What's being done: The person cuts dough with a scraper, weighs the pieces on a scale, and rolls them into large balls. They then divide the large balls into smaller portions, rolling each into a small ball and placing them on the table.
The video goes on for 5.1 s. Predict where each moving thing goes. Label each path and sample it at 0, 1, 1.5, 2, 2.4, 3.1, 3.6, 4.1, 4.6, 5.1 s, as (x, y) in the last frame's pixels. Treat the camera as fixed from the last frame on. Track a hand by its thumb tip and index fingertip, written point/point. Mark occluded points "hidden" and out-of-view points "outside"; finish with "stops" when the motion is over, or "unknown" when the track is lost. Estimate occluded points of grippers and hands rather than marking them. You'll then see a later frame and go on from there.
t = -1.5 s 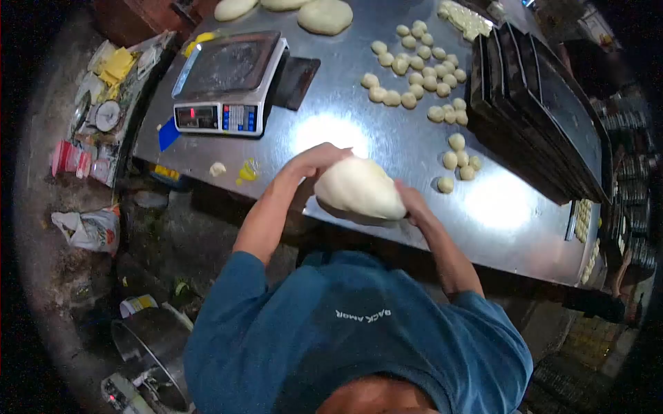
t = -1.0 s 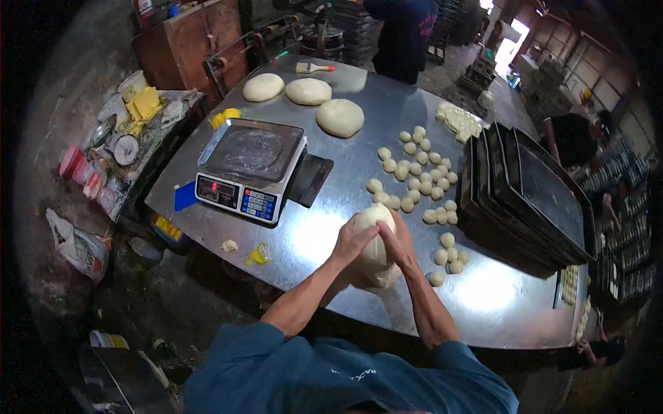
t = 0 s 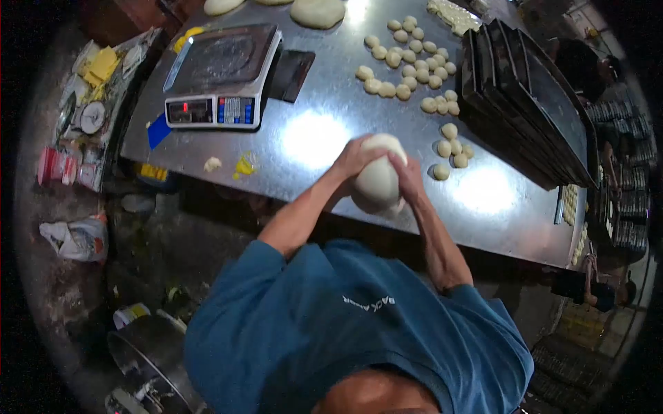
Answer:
large dough lump: (379, 174) (365, 174) (377, 174) (367, 164) (371, 159) (385, 169) (376, 148) (381, 158) (409, 179) (396, 163)
left hand: (382, 148)/(383, 139) (346, 163)/(338, 139) (385, 153)/(382, 149) (347, 153)/(344, 132) (352, 133)/(343, 122) (377, 131)/(372, 123) (398, 155)/(401, 134) (380, 132)/(379, 132) (413, 163)/(412, 136) (425, 164)/(430, 147)
right hand: (390, 152)/(385, 153) (374, 161)/(377, 158) (394, 155)/(388, 166) (389, 172)/(397, 152) (402, 161)/(409, 150) (404, 193)/(420, 177) (359, 131)/(360, 107) (402, 145)/(402, 142) (390, 164)/(392, 147) (377, 171)/(377, 145)

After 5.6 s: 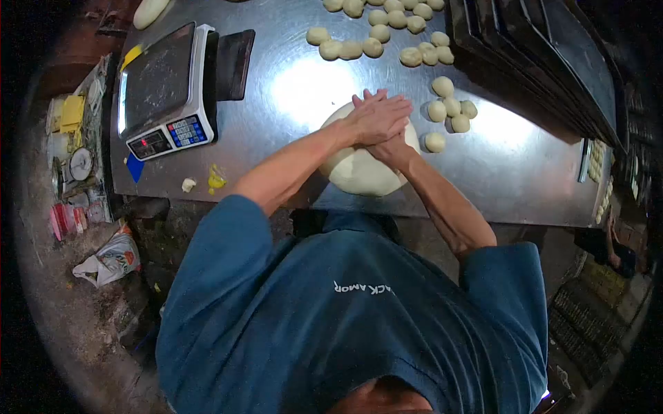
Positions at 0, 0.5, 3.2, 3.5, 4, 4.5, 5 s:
left hand: (402, 126)/(411, 109) (354, 130)/(344, 108) (238, 209)/(244, 207) (308, 226)/(312, 220) (302, 238)/(308, 233) (262, 257)/(267, 254) (228, 199)/(229, 190)
right hand: (356, 137)/(357, 106) (385, 146)/(390, 117) (368, 210)/(373, 192) (431, 236)/(436, 220) (383, 230)/(378, 217) (229, 207)/(219, 194) (328, 111)/(345, 85)

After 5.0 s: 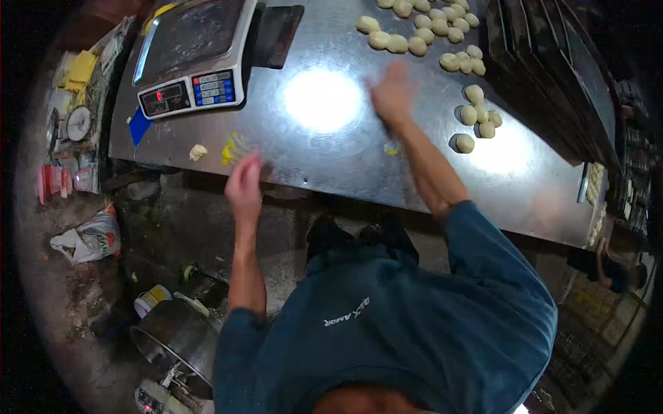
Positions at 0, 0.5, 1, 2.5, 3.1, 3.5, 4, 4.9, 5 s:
cluster of five small dough balls: (479, 124) (479, 124) (479, 124) (479, 124) (474, 133) (415, 172) stops
small dough ball: (473, 94) (473, 94) (473, 94) (473, 94) (473, 94) (473, 94) (475, 113) (471, 173) (471, 173)
left hand: (253, 164)/(255, 155) (446, 206)/(443, 188) (293, 136)/(284, 123) (356, 139)/(344, 115) (476, 128)/(471, 116) (422, 145)/(410, 130) (486, 127)/(487, 119) (381, 35)/(381, 14) (383, 37)/(384, 23)
right hand: (371, 96)/(391, 74) (349, 92)/(362, 67) (304, 178)/(292, 158) (394, 171)/(392, 146) (482, 120)/(480, 120) (478, 142)/(490, 123) (490, 134)/(498, 118) (420, 53)/(424, 45) (400, 45)/(407, 32)

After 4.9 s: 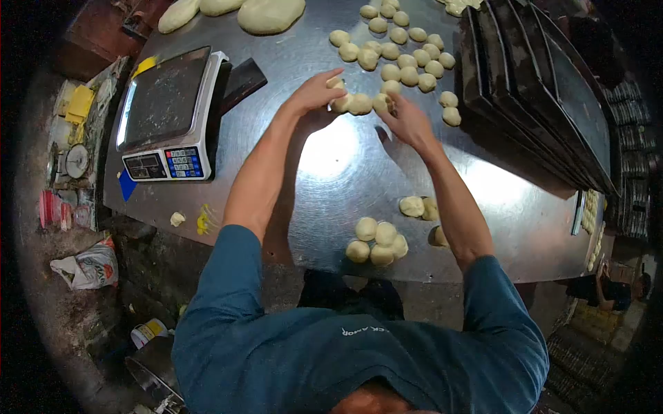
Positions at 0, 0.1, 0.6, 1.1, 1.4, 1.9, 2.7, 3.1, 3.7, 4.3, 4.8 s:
row of four small dough balls: (353, 102) (352, 102) (308, 230) (308, 230) (308, 230) (308, 230) (308, 230) (308, 230) (308, 230) hidden hidden
pair of small dough balls: (391, 81) (391, 81) (391, 81) (359, 120) (330, 185) (330, 185) (330, 185) (330, 185) (330, 185) (330, 185) hidden
pair of small dough balls: (344, 45) (344, 45) (344, 45) (345, 45) (349, 49) (259, 174) hidden hidden hidden (260, 176) (260, 176)
pair of small dough balls: (370, 55) (370, 55) (370, 55) (370, 55) (369, 50) (329, 184) (294, 185) (294, 185) hidden hidden hidden
handful of small dough balls: hidden hidden (416, 75) (416, 75) (416, 75) (416, 75) (419, 108) (388, 192) (388, 192) hidden hidden
handful of small dough balls: hidden hidden hidden hidden hidden (433, 58) (433, 58) (433, 58) (433, 142) (377, 243) hidden
left hand: (342, 96)/(342, 70) (343, 98)/(345, 81) (283, 199)/(278, 180) (346, 36)/(328, 30) (346, 44)/(336, 36) (259, 167)/(253, 147) (409, 116)/(414, 103) (417, 67)/(415, 58) (404, 59)/(401, 58) (360, 246)/(357, 236) (298, 237)/(295, 226)
right hand: (381, 116)/(387, 103) (361, 107)/(370, 90) (355, 164)/(365, 148) (351, 119)/(361, 112) (364, 49)/(382, 43) (332, 154)/(338, 141) (432, 118)/(432, 105) (439, 75)/(456, 70) (438, 144)/(444, 135) (380, 240)/(372, 230) (322, 172)/(324, 160)

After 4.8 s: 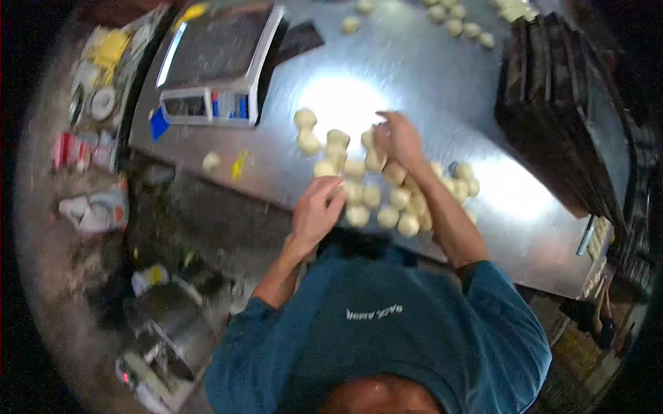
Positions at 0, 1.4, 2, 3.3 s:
left hand: (343, 190)/(341, 180) (433, 34)/(433, 25) (431, 4)/outside (322, 75)/(322, 64)
right hand: (372, 135)/(374, 125) (466, 41)/(471, 36) (445, 2)/(453, 1) (350, 8)/(354, 1)

